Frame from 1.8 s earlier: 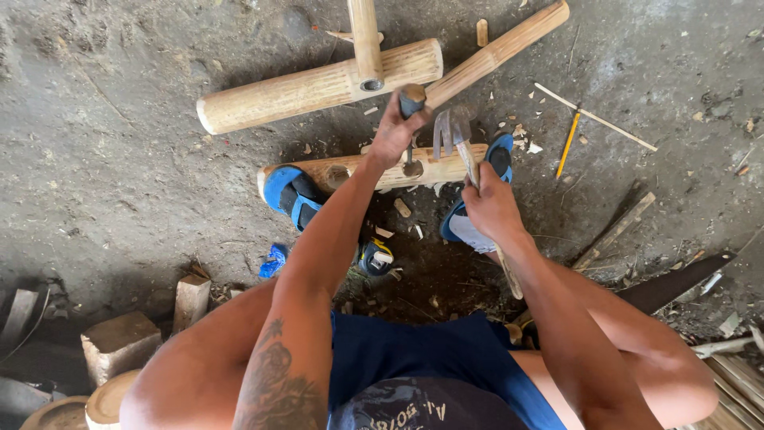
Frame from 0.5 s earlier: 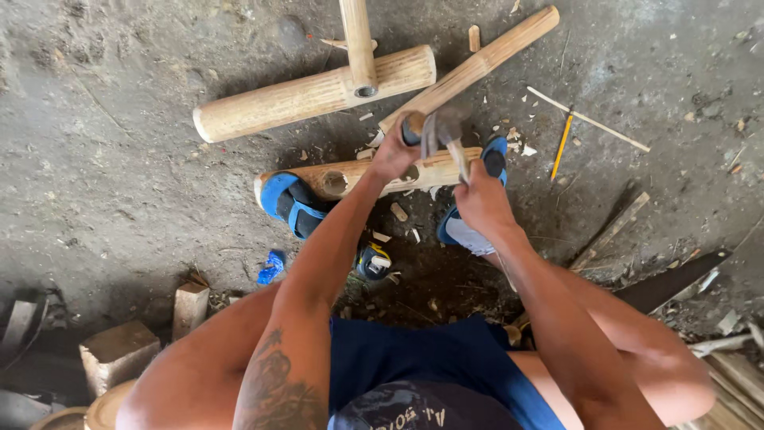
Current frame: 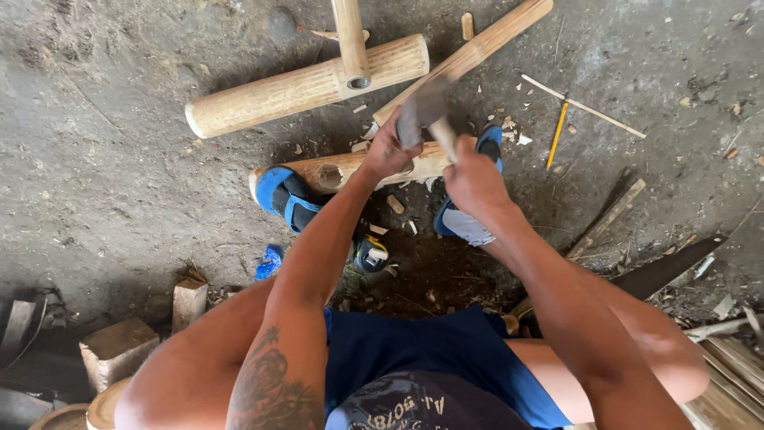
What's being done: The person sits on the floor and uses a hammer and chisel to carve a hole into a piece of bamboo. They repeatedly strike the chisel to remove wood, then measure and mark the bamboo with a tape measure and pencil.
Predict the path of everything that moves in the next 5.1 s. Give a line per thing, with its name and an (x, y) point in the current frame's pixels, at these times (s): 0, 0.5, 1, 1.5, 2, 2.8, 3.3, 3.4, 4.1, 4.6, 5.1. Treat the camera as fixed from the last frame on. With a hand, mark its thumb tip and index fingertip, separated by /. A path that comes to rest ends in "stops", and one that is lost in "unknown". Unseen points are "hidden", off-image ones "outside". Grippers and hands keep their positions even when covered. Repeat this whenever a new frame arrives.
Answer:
claw hammer with wooden handle: (446, 140) (430, 162) (450, 134) (423, 157) (449, 151) (419, 151) (471, 156) (471, 156) (454, 150) (441, 143) (469, 177)
chisel with dark handle: (402, 136) (399, 157) (390, 130) (392, 151) (381, 140) (395, 153) (416, 125) (419, 128) (419, 145) (408, 148) (391, 123)
left hand: (421, 149)/(417, 112) (416, 155)/(416, 124) (412, 138)/(398, 116) (410, 161)/(404, 125) (399, 139)/(386, 126) (417, 155)/(412, 141) (436, 136)/(424, 110) (439, 141)/(429, 114) (437, 152)/(435, 120) (425, 154)/(422, 146) (420, 132)/(405, 111)
right hand: (452, 161)/(462, 144) (435, 176)/(446, 160) (454, 162)/(463, 148) (437, 175)/(443, 155) (455, 174)/(465, 159) (433, 172)/(441, 154) (475, 179)/(482, 169) (476, 178)/(481, 169) (462, 170)/(473, 157) (451, 170)/(460, 155) (460, 189)/(474, 182)

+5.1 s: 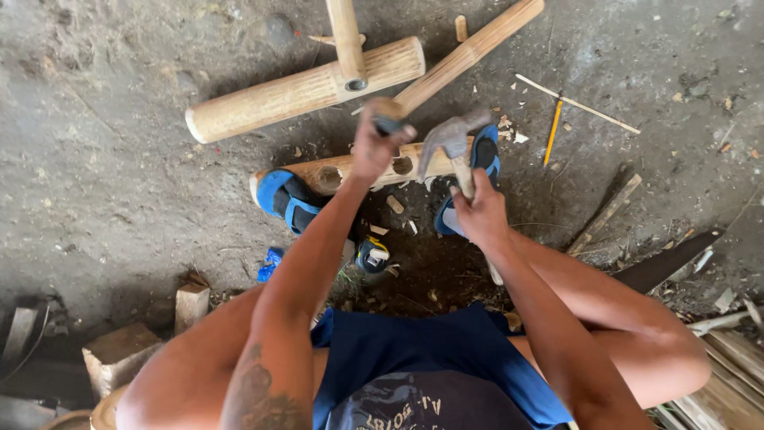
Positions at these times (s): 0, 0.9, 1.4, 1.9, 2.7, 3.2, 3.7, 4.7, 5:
claw hammer with wooden handle: (464, 178) (447, 237) (442, 216) (443, 234) (430, 237) (474, 206) (454, 233) (444, 212) (433, 223)
chisel with dark handle: (387, 127) (415, 196) (408, 193) (397, 201) (401, 189) (398, 132) (407, 201) (407, 176) (410, 181)
left hand: (415, 134)/(400, 114) (410, 226)/(430, 190) (424, 219)/(433, 199) (387, 220)/(410, 192) (395, 211)/(410, 175) (418, 147)/(400, 108) (395, 206)/(423, 208) (407, 209)/(423, 187) (400, 199)/(423, 179)
right hand: (456, 189)/(469, 182) (435, 232)/(443, 229) (435, 222)/(443, 222) (437, 239)/(447, 242) (421, 230)/(431, 227) (471, 215)/(468, 217) (452, 245)/(463, 241) (435, 228)/(459, 224) (420, 230)/(438, 224)

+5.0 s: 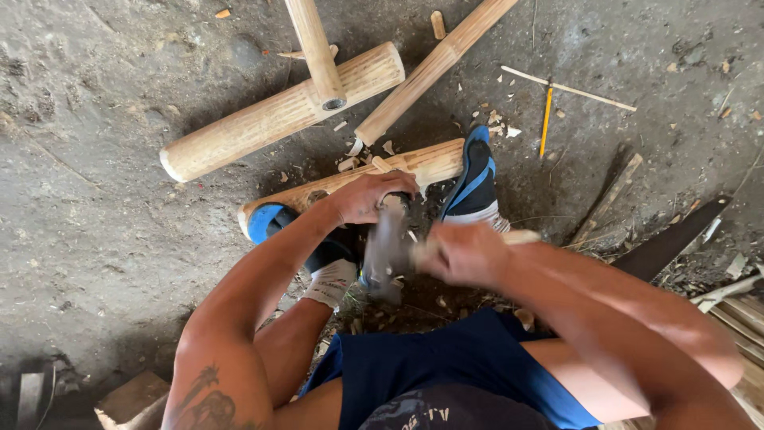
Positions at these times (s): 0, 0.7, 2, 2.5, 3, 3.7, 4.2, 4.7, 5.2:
claw hammer with wooden handle: (424, 251) (416, 207) (428, 248) (442, 243) (465, 257) (446, 245) (458, 245) (448, 227) (445, 253)
chisel with dark handle: (396, 198) (385, 188) (395, 195) (417, 202) (424, 214) (416, 207) (420, 198) (410, 187) (395, 213)
left hand: (388, 218)/(410, 196) (387, 202)/(408, 173) (395, 211)/(411, 193) (398, 231)/(425, 208) (412, 230)/(442, 208) (415, 224)/(438, 196) (416, 213)/(436, 186) (405, 218)/(425, 193) (387, 220)/(406, 210)
right hand: (411, 261)/(430, 250) (414, 214)/(432, 213) (423, 264)/(439, 257) (438, 253)/(446, 249) (457, 262)/(467, 261) (438, 252)/(446, 249) (448, 250)/(450, 246) (441, 239)/(442, 232) (438, 262)/(447, 257)

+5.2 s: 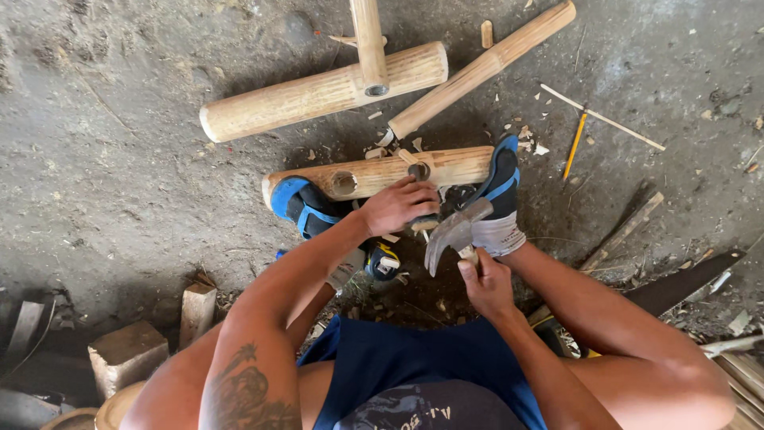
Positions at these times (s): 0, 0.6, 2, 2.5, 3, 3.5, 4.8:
claw hammer with wooden handle: (468, 253) (436, 251) (475, 239) (475, 241) (480, 245) (482, 249) (502, 194)
chisel with dark handle: (424, 209) (408, 201) (450, 197) (382, 121) (450, 193) (452, 200) (344, 138)
left hand: (414, 215)/(435, 207) (406, 219)/(426, 197) (451, 215)/(477, 195) (376, 136)/(375, 115) (446, 216)/(478, 201) (441, 216)/(472, 197) (404, 132)/(420, 102)
right hand: (461, 261)/(468, 258) (427, 261)/(447, 259) (469, 247)/(473, 248) (469, 248)/(468, 250) (474, 253)/(476, 249) (475, 257)/(480, 253) (494, 203)/(490, 220)

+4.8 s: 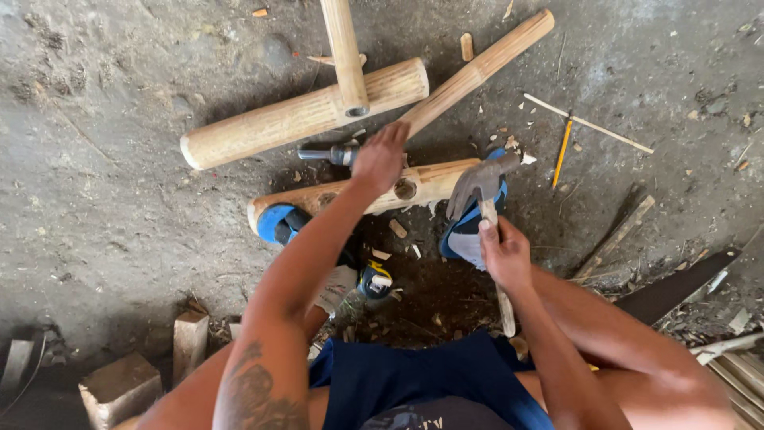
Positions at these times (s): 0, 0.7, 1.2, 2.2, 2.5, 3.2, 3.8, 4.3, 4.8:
claw hammer with wooden handle: (489, 217) (519, 236) (535, 261) (514, 201) (489, 224) (434, 259) stops
thin bamboo pole with scorched end: (466, 81) (370, 121) (399, 200) (448, 208) (435, 216) (439, 192) (479, 229) (554, 214) (500, 7)
left hand: (392, 149)/(406, 120) (402, 118)/(371, 92) (435, 183)/(390, 141) (469, 202)/(443, 153) (419, 176)/(416, 122) (488, 174)/(468, 149) (522, 211)/(511, 191) (637, 214)/(652, 168) (408, 211)/(416, 172)
right hand: (484, 223)/(481, 240) (515, 241)/(507, 257) (530, 272)/(519, 275) (515, 242)/(554, 207) (473, 231)/(471, 217) (418, 176)/(421, 131) (443, 185)/(447, 153) (548, 138)/(527, 110) (467, 110)/(491, 88)

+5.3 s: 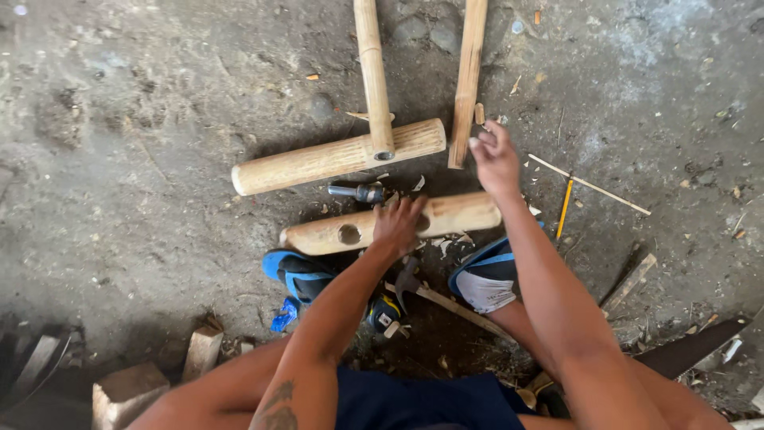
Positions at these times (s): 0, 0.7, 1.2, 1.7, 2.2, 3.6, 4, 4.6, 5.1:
thick bamboo piece with two holes: (389, 225) (529, 185) (517, 214) (269, 233) (148, 264) (92, 257) (101, 243) stops
thick plain bamboo tube: (339, 158) (339, 158) (339, 158) (339, 158) (339, 158) (339, 158) (337, 150) (329, 176) (388, 195)
left hand: (414, 237)/(425, 195) (533, 211)/(497, 117) (519, 229)/(515, 136) (318, 242)/(310, 179) (192, 275)/(197, 233) (247, 231)/(221, 211) (255, 181)/(239, 177) (258, 217)/(243, 196) (312, 172)/(341, 187)
right hand: (473, 139)/(491, 122) (544, 210)/(561, 186) (550, 230)/(571, 203) (372, 240)/(374, 216) (281, 266)/(283, 251) (259, 259)/(260, 244) (296, 243)/(297, 228) (371, 203)/(388, 158) (380, 210)/(389, 171)

